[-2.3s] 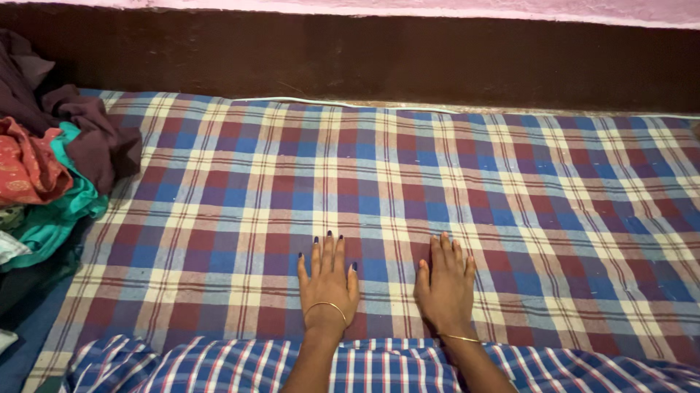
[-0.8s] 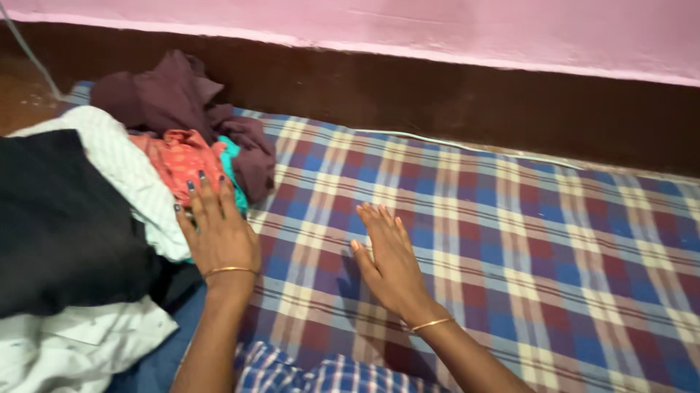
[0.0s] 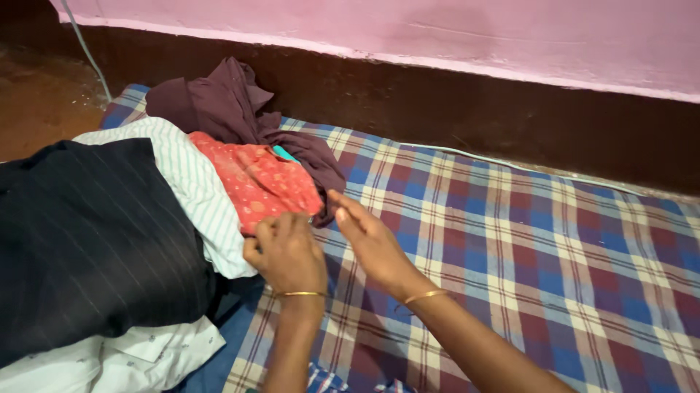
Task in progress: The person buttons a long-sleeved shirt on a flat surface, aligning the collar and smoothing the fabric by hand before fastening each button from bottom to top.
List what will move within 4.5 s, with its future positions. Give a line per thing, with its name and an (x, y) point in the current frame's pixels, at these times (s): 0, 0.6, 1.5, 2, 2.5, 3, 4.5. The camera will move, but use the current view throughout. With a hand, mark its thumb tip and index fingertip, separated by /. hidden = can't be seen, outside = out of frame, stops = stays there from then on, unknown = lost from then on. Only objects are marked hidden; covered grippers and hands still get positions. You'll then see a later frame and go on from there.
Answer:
red patterned long-sleeved shirt: (260, 183) (386, 232) (476, 273) (470, 284) (490, 294) (545, 307) (524, 328)
left hand: (307, 227)/(305, 213) (503, 261)/(510, 240) (461, 283)/(442, 260) (397, 261)/(390, 257) (435, 266)/(424, 256) (509, 288)/(511, 268) (490, 320)/(481, 294)
right hand: (335, 212)/(329, 193) (556, 240)/(535, 229) (596, 310)/(587, 283) (559, 295)/(548, 288) (565, 278)/(559, 269) (658, 274)/(654, 252) (602, 321)/(609, 329)

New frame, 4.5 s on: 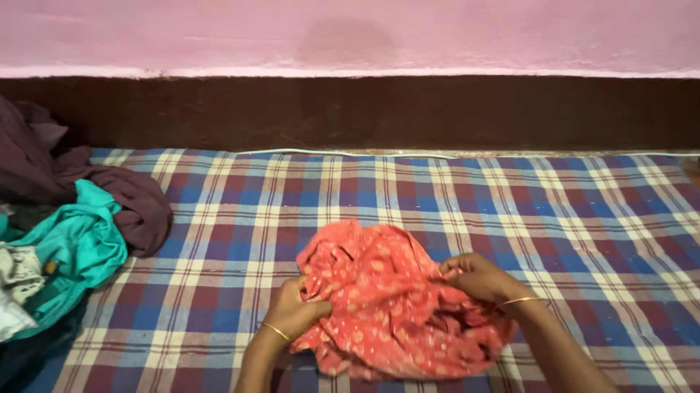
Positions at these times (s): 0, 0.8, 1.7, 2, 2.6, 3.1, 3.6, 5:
red patterned long-sleeved shirt: (392, 301) (395, 296) (404, 243) (413, 245) (409, 233) (406, 236) (404, 234) (380, 241)
left hand: (329, 306)/(326, 282) (256, 216)/(237, 224) (332, 281)/(328, 273) (339, 278)/(341, 276) (244, 253)/(228, 245) (314, 265)/(258, 237) (253, 278)/(212, 254) (289, 273)/(280, 272)
right hand: (438, 279)/(446, 285) (545, 204)/(553, 201) (387, 266)/(394, 261) (381, 275)/(379, 279) (463, 252)/(470, 236) (397, 308)/(392, 297) (471, 279)/(468, 258) (299, 320)/(316, 292)

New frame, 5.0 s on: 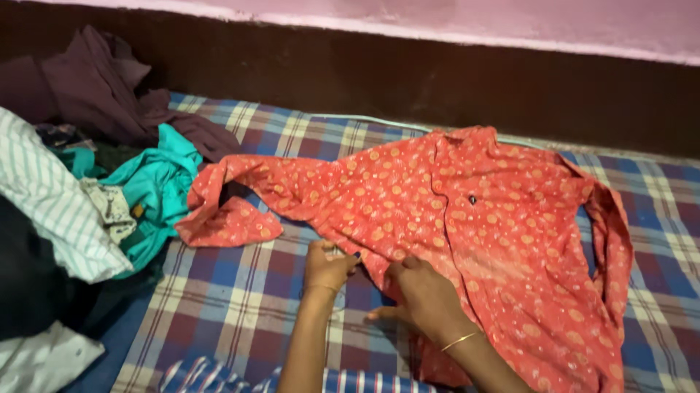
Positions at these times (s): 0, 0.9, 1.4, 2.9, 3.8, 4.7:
red patterned long-sleeved shirt: (465, 240) (475, 247) (487, 243) (498, 249) (425, 252) (418, 226)
left hand: (356, 256)/(346, 253) (397, 281)/(404, 238) (409, 257)/(414, 225) (436, 232)/(391, 194) (302, 231)/(306, 235) (295, 182)/(287, 186)
right hand: (375, 309)/(393, 282) (423, 332)/(410, 300) (542, 316)/(519, 307) (449, 300)/(460, 287) (427, 233)/(424, 232) (408, 151)/(410, 147)

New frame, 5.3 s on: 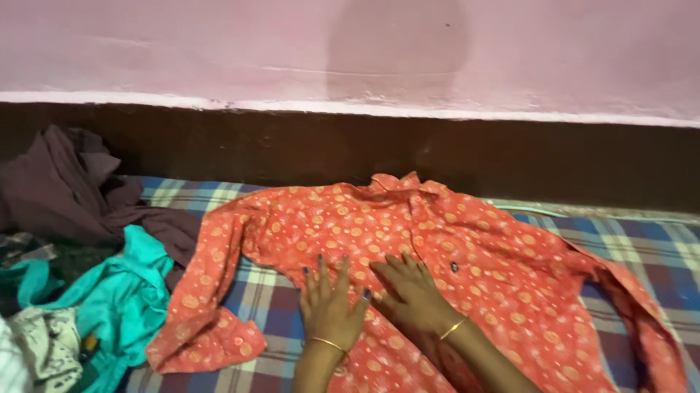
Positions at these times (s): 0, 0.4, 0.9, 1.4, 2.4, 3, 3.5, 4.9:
red patterned long-sleeved shirt: (437, 297) (419, 326) (424, 343) (427, 338) (433, 339) (436, 341) (434, 340) (440, 355)
left hand: (366, 293)/(336, 253) (376, 345)/(355, 299) (315, 371)/(300, 339) (280, 382)/(276, 353) outside/(445, 380) outside/(501, 387) outside outside
right hand: (380, 297)/(376, 263) (458, 345)/(453, 299) (472, 359)/(472, 312) (492, 369)/(492, 319) (617, 373)/(630, 350) outside/(571, 376) outside outside/(647, 374)

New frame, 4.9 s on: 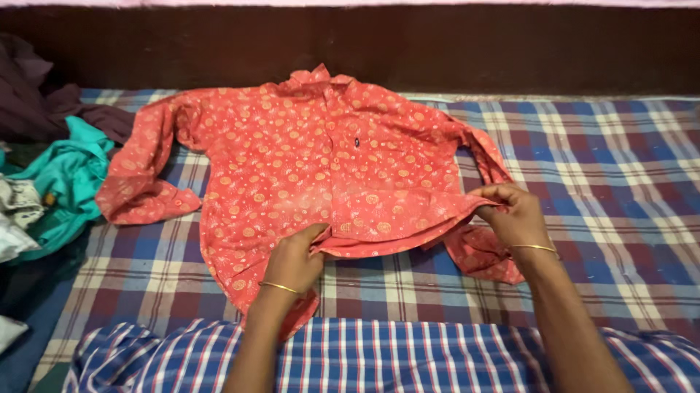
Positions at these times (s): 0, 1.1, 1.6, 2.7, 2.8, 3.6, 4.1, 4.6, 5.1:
red patterned long-sleeved shirt: (330, 194) (337, 213) (333, 218) (332, 219) (332, 220) (329, 218) (330, 219) (325, 218) (325, 216)
left hand: (314, 252)/(322, 226) (340, 260)/(326, 259) (332, 294)/(328, 297) (335, 292)/(333, 289) (336, 293)/(333, 290) (334, 350)/(327, 323) (335, 326)/(334, 318) (335, 307)/(332, 313) (342, 315)/(334, 313)
right hand: (477, 210)/(471, 196) (414, 260)/(420, 219) (345, 298)/(348, 288) (343, 293)/(350, 288) (346, 298)/(346, 286) (368, 349)/(363, 339) (354, 353)/(365, 338) (348, 329)/(353, 315) (347, 325)/(357, 318)

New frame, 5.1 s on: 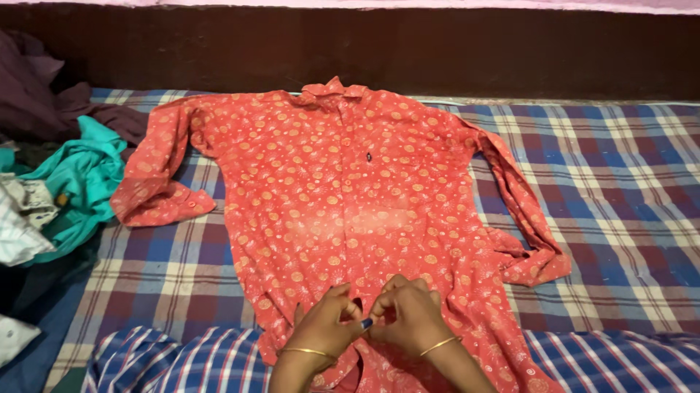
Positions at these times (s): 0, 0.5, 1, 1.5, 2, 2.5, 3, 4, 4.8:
red patterned long-sleeved shirt: (347, 222) (351, 223) (351, 221) (350, 220) (349, 225) (351, 224) (363, 239) (360, 238) (367, 235)
left hand: (363, 323)/(354, 321) (353, 318)/(353, 320) (358, 316)/(352, 311) (360, 315)/(358, 309) (351, 333)/(347, 298) (335, 323)/(345, 316) (368, 319)/(348, 309) (356, 230)/(352, 225) (364, 227)/(362, 221)
right hand: (368, 335)/(379, 328) (365, 334)/(373, 318) (373, 323)/(377, 320) (374, 316)/(371, 313) (416, 305)/(412, 302) (452, 287)/(452, 278) (489, 314)/(487, 302) (378, 233)/(370, 223) (369, 227)/(374, 225)

